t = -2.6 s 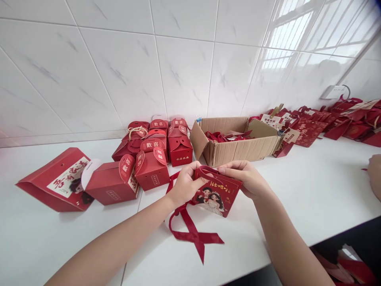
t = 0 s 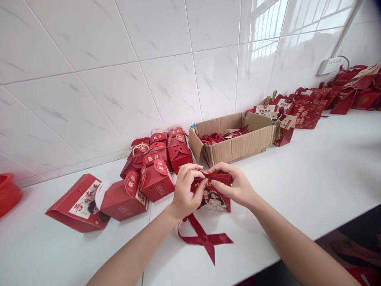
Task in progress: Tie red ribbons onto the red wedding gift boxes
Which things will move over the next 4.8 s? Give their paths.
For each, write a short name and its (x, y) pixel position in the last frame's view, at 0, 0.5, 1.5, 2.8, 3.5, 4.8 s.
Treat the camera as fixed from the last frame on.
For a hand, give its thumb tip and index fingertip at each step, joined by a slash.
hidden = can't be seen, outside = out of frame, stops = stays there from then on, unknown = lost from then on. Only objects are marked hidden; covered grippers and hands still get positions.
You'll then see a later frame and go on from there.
red gift box with bride and groom and gold lettering: (215, 194) (214, 196) (210, 197) (208, 196) (210, 197) (208, 204)
left hand: (204, 180)/(205, 180) (204, 182)/(207, 178) (205, 182)/(205, 179) (202, 177)/(197, 169) (207, 169)/(206, 171) (213, 184)/(209, 176)
right hand: (213, 181)/(210, 177) (211, 177)/(210, 177) (210, 178)/(208, 179) (210, 180)/(209, 179) (211, 182)/(212, 178) (207, 186)/(213, 185)

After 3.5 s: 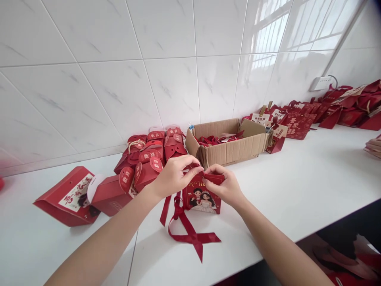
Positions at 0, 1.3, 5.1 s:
red gift box with bride and groom and gold lettering: (202, 195) (204, 200) (302, 132)
left hand: (202, 168)/(201, 170) (207, 183)/(204, 174) unknown

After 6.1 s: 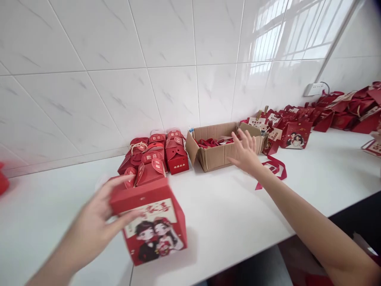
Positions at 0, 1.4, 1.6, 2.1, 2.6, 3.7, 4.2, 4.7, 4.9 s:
red gift box with cream panel and cartoon couple: (151, 222) (188, 180) stops
open cardboard box of ribbons: (223, 147) (239, 145) (239, 145) (238, 144) (233, 144) (221, 145) stops
red leather handle strap with stud: hidden hidden hidden (225, 133) (227, 137) (202, 156) (203, 170) (236, 206) (227, 196)
red leather strap with flower-shaped end: hidden hidden hidden hidden hidden (201, 178) (203, 187) (211, 159) (218, 178)
left hand: (150, 202)/(140, 178) (213, 142)/(208, 137) (208, 142)/(208, 136) (221, 140)/(226, 130) (217, 141)/(224, 137) (187, 175)/(190, 160) (197, 162)/(198, 166) (204, 154)/(204, 149) (211, 159)/(212, 147)
right hand: (228, 156)/(231, 137) (234, 172)/(230, 173) (235, 171)/(231, 171) (233, 169)/(232, 169) (232, 161)/(231, 155) (206, 159)/(209, 151) (216, 157)/(217, 164) (249, 187)/(250, 194) (240, 179)/(241, 183)

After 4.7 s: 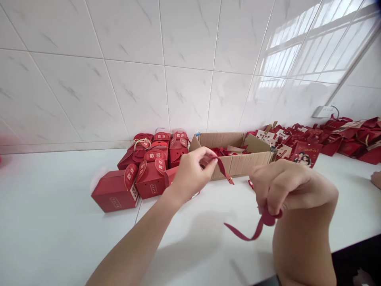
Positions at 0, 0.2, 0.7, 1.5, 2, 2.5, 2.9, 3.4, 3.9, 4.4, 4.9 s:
red gift box with cream panel and cartoon couple: (171, 178) (171, 178) (171, 178) (171, 178) (171, 178) (185, 185) (195, 188) (194, 189) stops
red leather handle strap with stud: (257, 230) (246, 216) (238, 221) (222, 198) (218, 199) (220, 204) (201, 187) (201, 189) (195, 189) stops
red leather strap with flower-shaped end: (223, 168) (224, 191) stops
left hand: (217, 162)/(216, 156) (227, 169)/(230, 157) (241, 192)/(252, 193) (222, 173)/(227, 175) (210, 174)/(217, 169) (181, 177)/(182, 168) (186, 176)/(191, 166) (185, 175)/(184, 175) (182, 178)/(183, 180) stops
right hand: (276, 211)/(276, 219) (263, 199)/(265, 204) (258, 195)/(260, 202) (235, 174)/(241, 178) (233, 188)/(237, 182) (225, 193)/(227, 192) (204, 181)/(205, 181) (204, 180)/(206, 180) (202, 177)/(201, 179) stops

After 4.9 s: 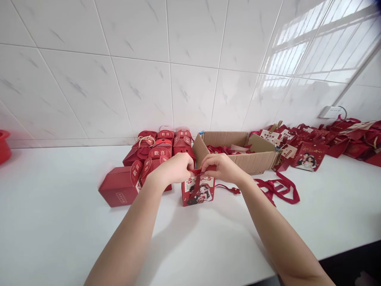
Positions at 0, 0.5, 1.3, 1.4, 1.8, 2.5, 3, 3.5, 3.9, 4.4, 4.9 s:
red gift box with cream panel and cartoon couple: (198, 188) (198, 188) (198, 188) (199, 189) (198, 189) (198, 189) (198, 190) (200, 184) (207, 185) (220, 183) (221, 150)
red leather handle strap with stud: (197, 184) (196, 185) (195, 185) (196, 186) (195, 186) (195, 186) (196, 187) (200, 178) (208, 179) (218, 184) (218, 176)
left hand: (187, 176)/(189, 178) (187, 176)/(189, 178) (188, 176)/(189, 177) (189, 176)/(188, 177) (187, 177)/(187, 176) (189, 177)/(188, 178) (189, 177)/(190, 177) (198, 161)/(198, 166) (208, 152)/(211, 157) (217, 172)/(227, 163) (208, 169)/(229, 177)
right hand: (205, 173)/(204, 175) (203, 174)/(202, 176) (206, 172)/(206, 174) (207, 172)/(207, 175) (207, 173)/(207, 176) (205, 174)/(204, 172) (201, 173)/(198, 172) (205, 161)/(202, 159) (228, 153)/(222, 163) (236, 159)/(232, 169) (241, 167)/(239, 176)

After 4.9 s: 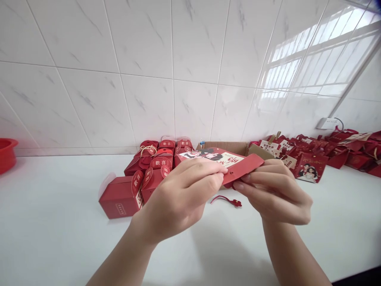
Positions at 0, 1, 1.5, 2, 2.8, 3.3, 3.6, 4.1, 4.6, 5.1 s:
red gift box with cream panel and cartoon couple: (220, 164) (221, 185) (219, 184) (214, 217) (213, 201) (213, 206) (213, 205) (214, 187) (222, 177) (222, 180)
red leather handle strap with stud: (218, 188) (218, 175) (211, 164) (195, 167) (211, 183) (210, 192) (213, 191) (219, 194) (223, 197) (222, 196)
left hand: (209, 182)/(228, 191) (226, 183)/(214, 157) (199, 169)/(190, 177) (188, 154)/(181, 141) (215, 180)/(223, 179) (223, 189)/(228, 190) (224, 189)/(232, 188) (218, 196)/(224, 190) (217, 182)/(227, 188) (212, 181)/(224, 189)
right hand: (240, 180)/(238, 189) (225, 163)/(235, 167) (228, 158)/(239, 164) (210, 194)/(224, 193) (228, 195)/(231, 203) (228, 196)/(230, 203) (227, 196)/(228, 202) (232, 187)/(232, 194) (232, 182)/(230, 182) (228, 185)/(224, 184)

